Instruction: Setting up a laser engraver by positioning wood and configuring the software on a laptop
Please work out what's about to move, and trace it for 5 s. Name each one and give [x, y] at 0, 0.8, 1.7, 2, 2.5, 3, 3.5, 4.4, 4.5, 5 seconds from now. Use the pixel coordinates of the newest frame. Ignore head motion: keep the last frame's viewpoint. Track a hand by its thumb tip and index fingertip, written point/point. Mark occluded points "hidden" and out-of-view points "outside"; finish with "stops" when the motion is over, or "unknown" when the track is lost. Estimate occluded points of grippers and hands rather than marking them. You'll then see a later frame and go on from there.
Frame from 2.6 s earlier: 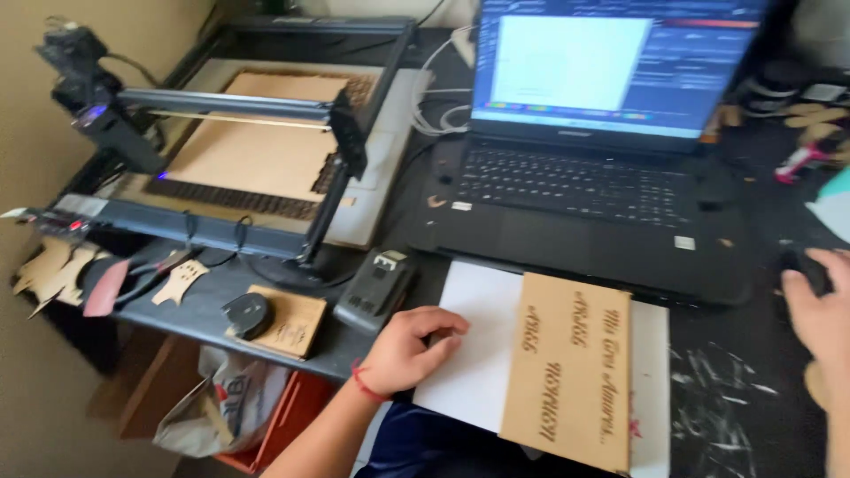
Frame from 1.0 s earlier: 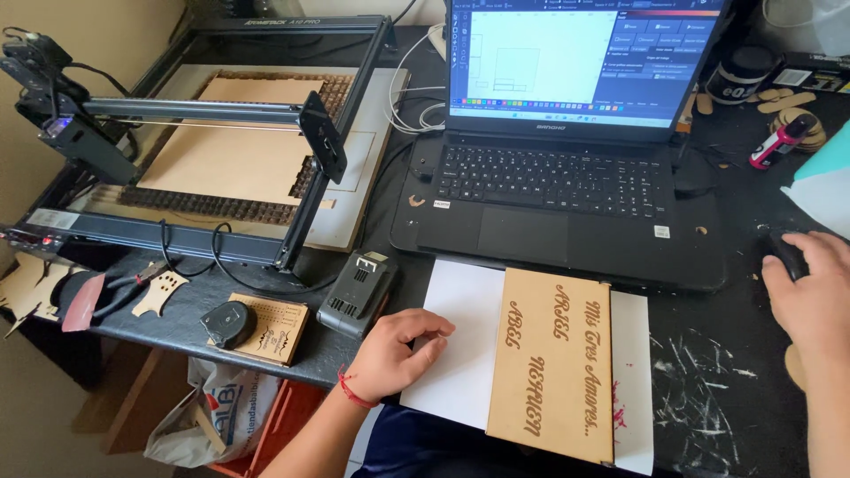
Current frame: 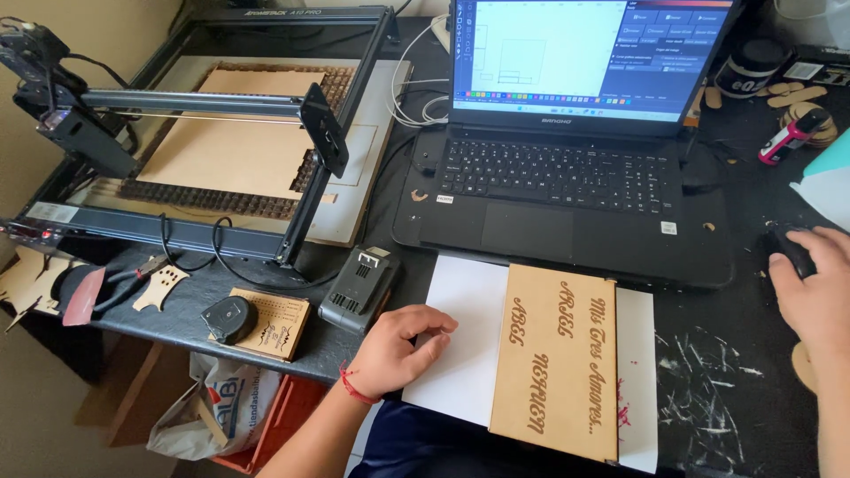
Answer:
left hand: [443, 336]/[453, 329] [445, 336]/[454, 329] [447, 335]/[455, 329] [446, 336]/[455, 328] [446, 335]/[454, 328] [446, 335]/[455, 326] [448, 336]/[457, 327] [447, 336]/[456, 326] [449, 336]/[457, 326] [553, 199]/[557, 171]

